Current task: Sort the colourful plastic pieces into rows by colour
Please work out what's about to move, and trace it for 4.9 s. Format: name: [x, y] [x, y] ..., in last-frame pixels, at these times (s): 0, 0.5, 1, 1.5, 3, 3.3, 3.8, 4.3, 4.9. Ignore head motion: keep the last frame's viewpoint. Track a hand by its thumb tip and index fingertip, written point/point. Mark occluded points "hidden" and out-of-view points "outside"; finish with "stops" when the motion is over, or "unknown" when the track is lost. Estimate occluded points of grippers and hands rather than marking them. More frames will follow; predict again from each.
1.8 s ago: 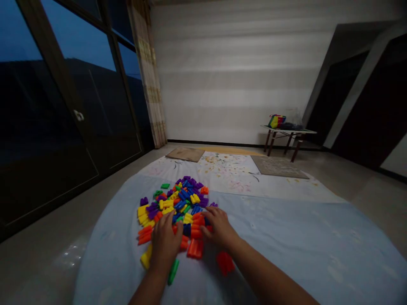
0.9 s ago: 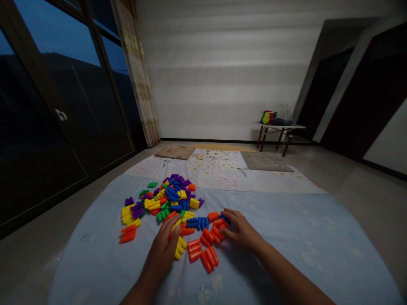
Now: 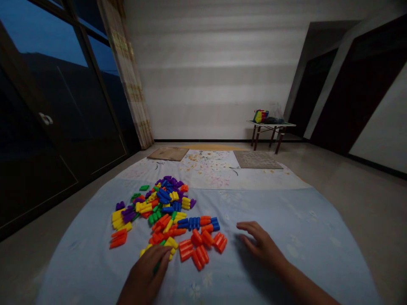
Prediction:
pile of colourful plastic pieces: [167, 218] [164, 223] [168, 224] [173, 218] [186, 216] [183, 220] [186, 218] [188, 217] [183, 220]
left hand: [169, 257]/[174, 250] [158, 214]/[159, 204] [142, 204]/[141, 200] [152, 185]/[152, 182] [183, 193]/[189, 190] [155, 192]/[155, 189] [178, 176]/[179, 176] [176, 185]/[179, 183] [120, 234]/[132, 219]
right hand: [243, 240]/[236, 230] [214, 231]/[210, 219] [216, 230]/[214, 219] [219, 229]/[216, 219] unknown

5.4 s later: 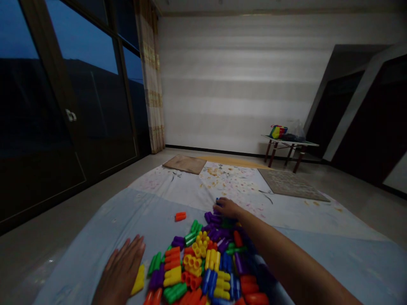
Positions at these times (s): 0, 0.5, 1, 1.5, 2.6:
pile of colourful plastic pieces: [205, 263] [211, 268] [193, 278] [209, 284] [214, 291]
left hand: [127, 269]/[144, 247] [128, 266]/[143, 243] [128, 265]/[141, 244] [131, 261]/[142, 244] outside/[176, 282]
right hand: [214, 209]/[215, 204] [243, 217]/[241, 216] [174, 224]/[179, 208] [246, 233]/[241, 225] outside/[255, 299]

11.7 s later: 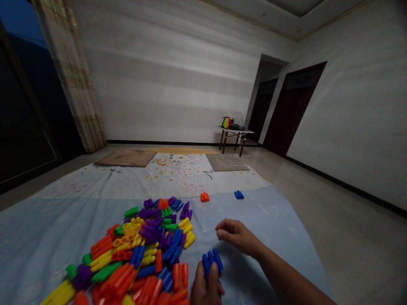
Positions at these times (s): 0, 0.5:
blue three-tube plastic piece: [212, 262] [215, 241]
left hand: [214, 261]/[217, 269] [213, 259]/[208, 251]

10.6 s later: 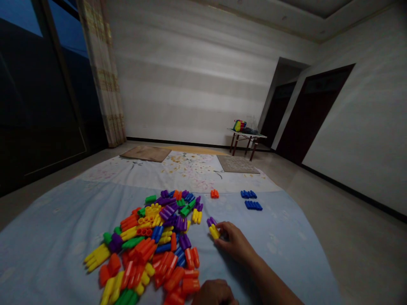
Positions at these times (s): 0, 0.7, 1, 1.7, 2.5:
yellow two-tube plastic piece: [214, 232] [216, 204] stops
yellow three-tube plastic piece: [197, 217] [197, 217] [197, 217] [200, 211] [222, 219]
right hand: [218, 242]/[215, 230] [216, 208]/[218, 203] [213, 207]/[214, 201] [202, 213]/[198, 208] [222, 224]/[224, 211]

